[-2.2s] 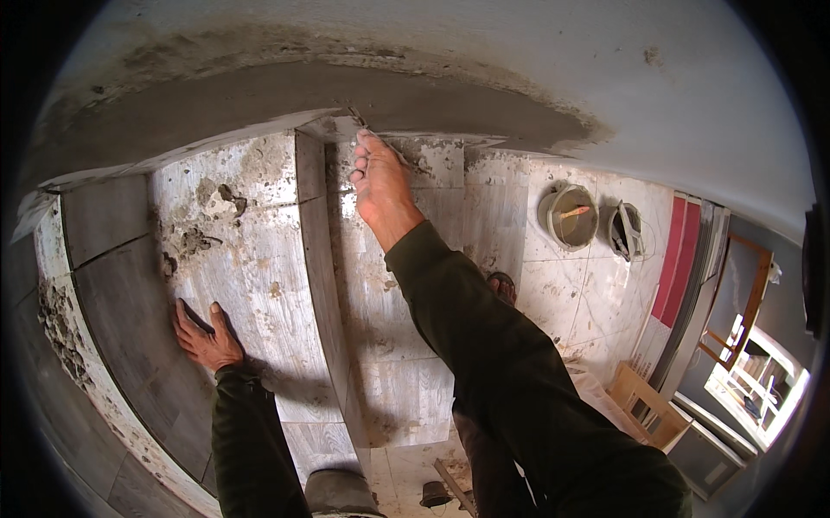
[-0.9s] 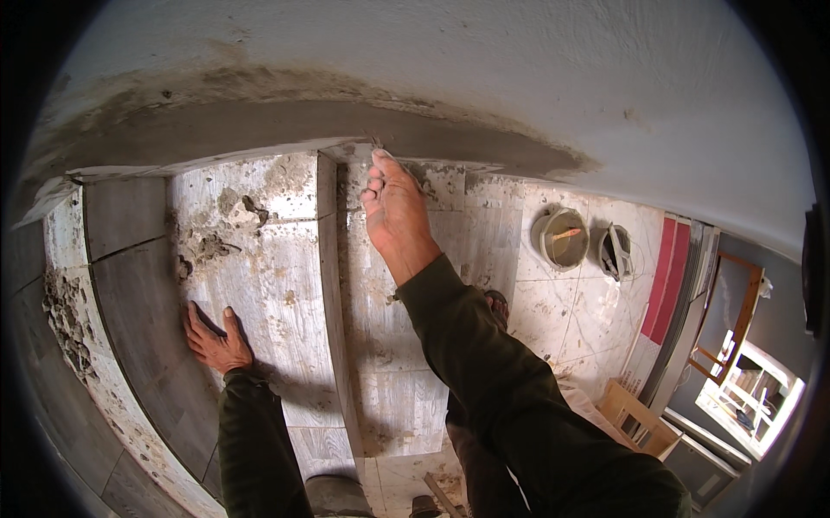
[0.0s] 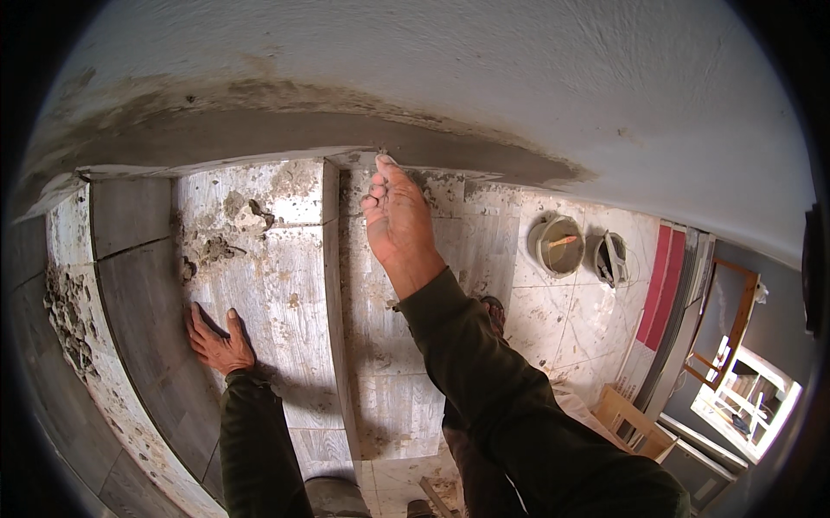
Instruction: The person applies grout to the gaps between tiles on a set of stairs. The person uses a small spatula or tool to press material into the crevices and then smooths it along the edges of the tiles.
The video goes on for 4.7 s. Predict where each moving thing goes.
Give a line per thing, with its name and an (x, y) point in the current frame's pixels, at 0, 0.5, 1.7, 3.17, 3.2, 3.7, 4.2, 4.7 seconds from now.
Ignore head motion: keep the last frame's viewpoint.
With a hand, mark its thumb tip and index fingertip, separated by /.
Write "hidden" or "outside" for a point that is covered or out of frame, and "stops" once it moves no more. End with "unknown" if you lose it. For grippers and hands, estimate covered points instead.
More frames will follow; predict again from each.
small thin metal tool: (383, 153) (380, 150) hidden (315, 227) (304, 216) (236, 181) (214, 190) (309, 384)
right hand: (384, 159)/(383, 162) (387, 162)/(382, 164) (448, 336)/(460, 340) (321, 234)/(320, 219) (313, 228)/(312, 213) (249, 180)/(238, 180) (223, 192)/(223, 178) (319, 377)/(316, 374)

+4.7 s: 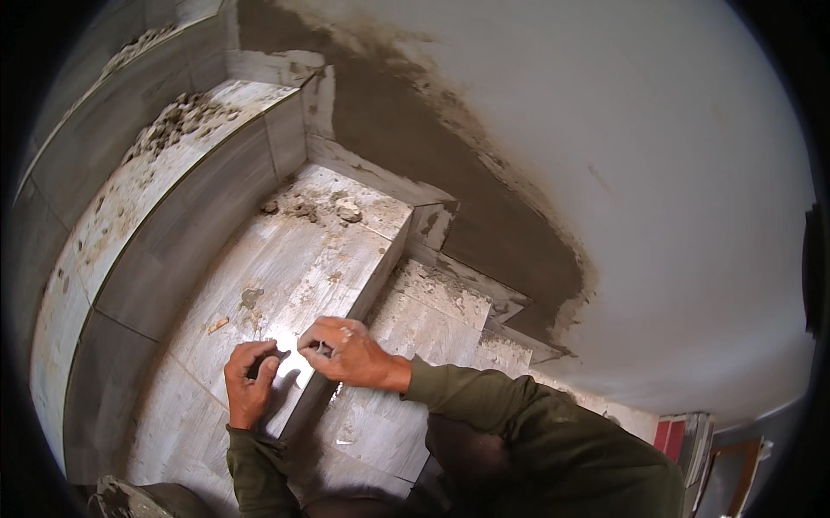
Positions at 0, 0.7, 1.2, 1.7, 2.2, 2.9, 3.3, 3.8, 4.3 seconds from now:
small thin metal tool: (292, 350) (285, 356) (415, 260) (445, 215) stops
left hand: (275, 360)/(273, 348) (274, 358)/(277, 360) (306, 373)/(272, 330) (312, 374)/(271, 330) unknown
right hand: (306, 350)/(307, 344) (295, 356)/(299, 351) (417, 263)/(414, 264) (446, 222)/(442, 226) (446, 217)/(440, 223) stops

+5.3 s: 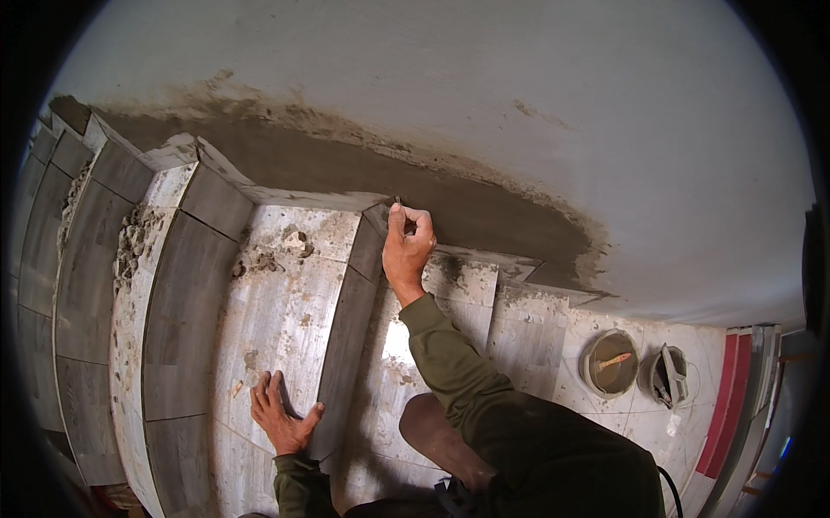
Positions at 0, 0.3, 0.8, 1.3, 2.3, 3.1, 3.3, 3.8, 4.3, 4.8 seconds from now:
small thin metal tool: (397, 199) (399, 203) (400, 206) (397, 202) (396, 201) (398, 206) (397, 204) (385, 271) (404, 225) (400, 205)
right hand: (396, 207)/(399, 215) (399, 211)/(401, 220) (401, 215)/(402, 225) (397, 210)/(399, 219) (396, 209)/(399, 220) (398, 218)/(401, 226) (397, 212)/(399, 220) (389, 272)/(393, 277) (404, 233)/(406, 238) (402, 217)/(403, 223)

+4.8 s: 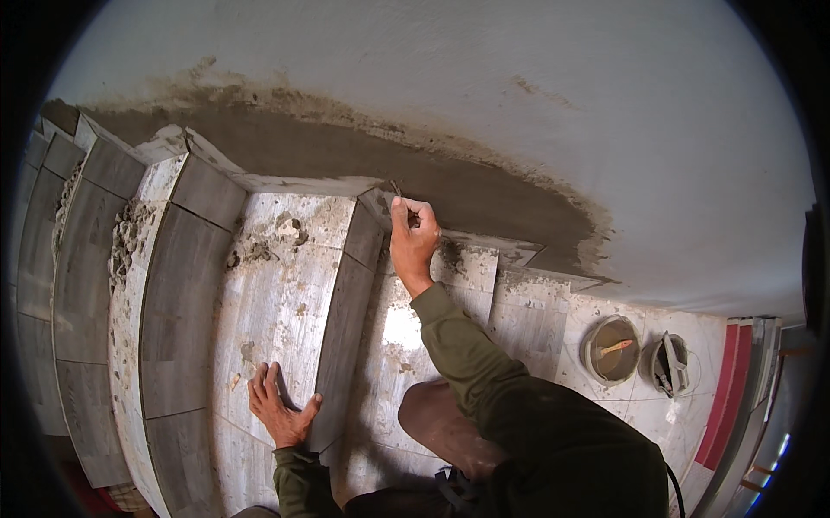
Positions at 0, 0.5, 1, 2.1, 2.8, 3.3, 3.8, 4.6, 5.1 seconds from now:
small thin metal tool: (396, 189) (397, 189) hidden (392, 252) (355, 389) (363, 402) (377, 324) (277, 200) (345, 205)

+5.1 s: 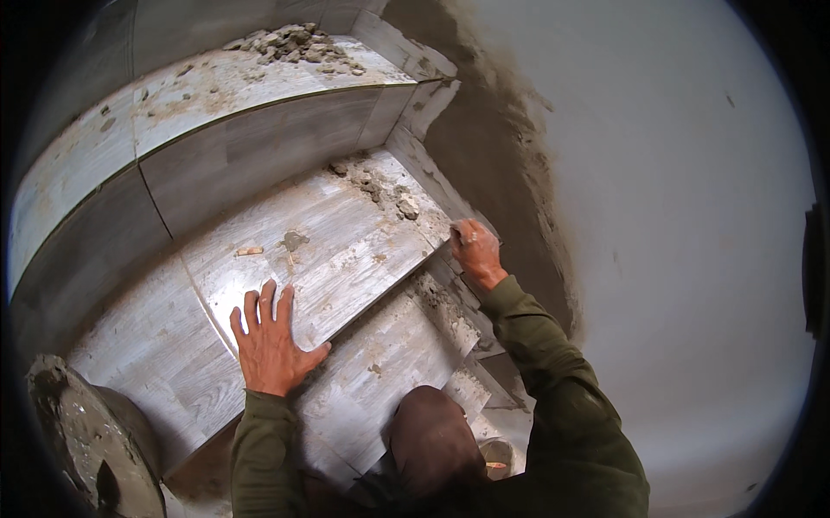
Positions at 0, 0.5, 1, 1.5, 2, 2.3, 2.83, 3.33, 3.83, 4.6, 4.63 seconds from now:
small thin metal tool: (453, 227) (433, 158) (431, 149) (430, 148) (429, 146) hidden hidden hidden hidden hidden hidden
right hand: (452, 231)/(455, 227) (439, 163)/(440, 160) (435, 153)/(434, 150) (435, 152)/(434, 150) (435, 152)/(434, 150) (435, 156)/(434, 153) (436, 153)/(438, 149) (440, 153)/(441, 148) (438, 146)/(441, 144) stops

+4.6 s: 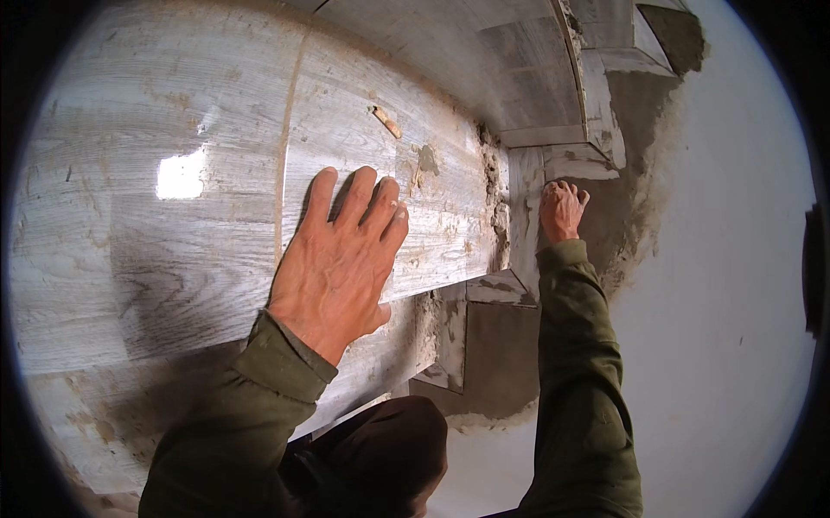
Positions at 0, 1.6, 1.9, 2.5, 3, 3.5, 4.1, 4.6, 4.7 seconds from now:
right hand: (549, 191)/(550, 191) (550, 200)/(550, 198) (549, 201)/(550, 199) (550, 202)/(551, 202) (550, 207)/(552, 207) (550, 207)/(551, 210) (550, 213)/(551, 215) stops

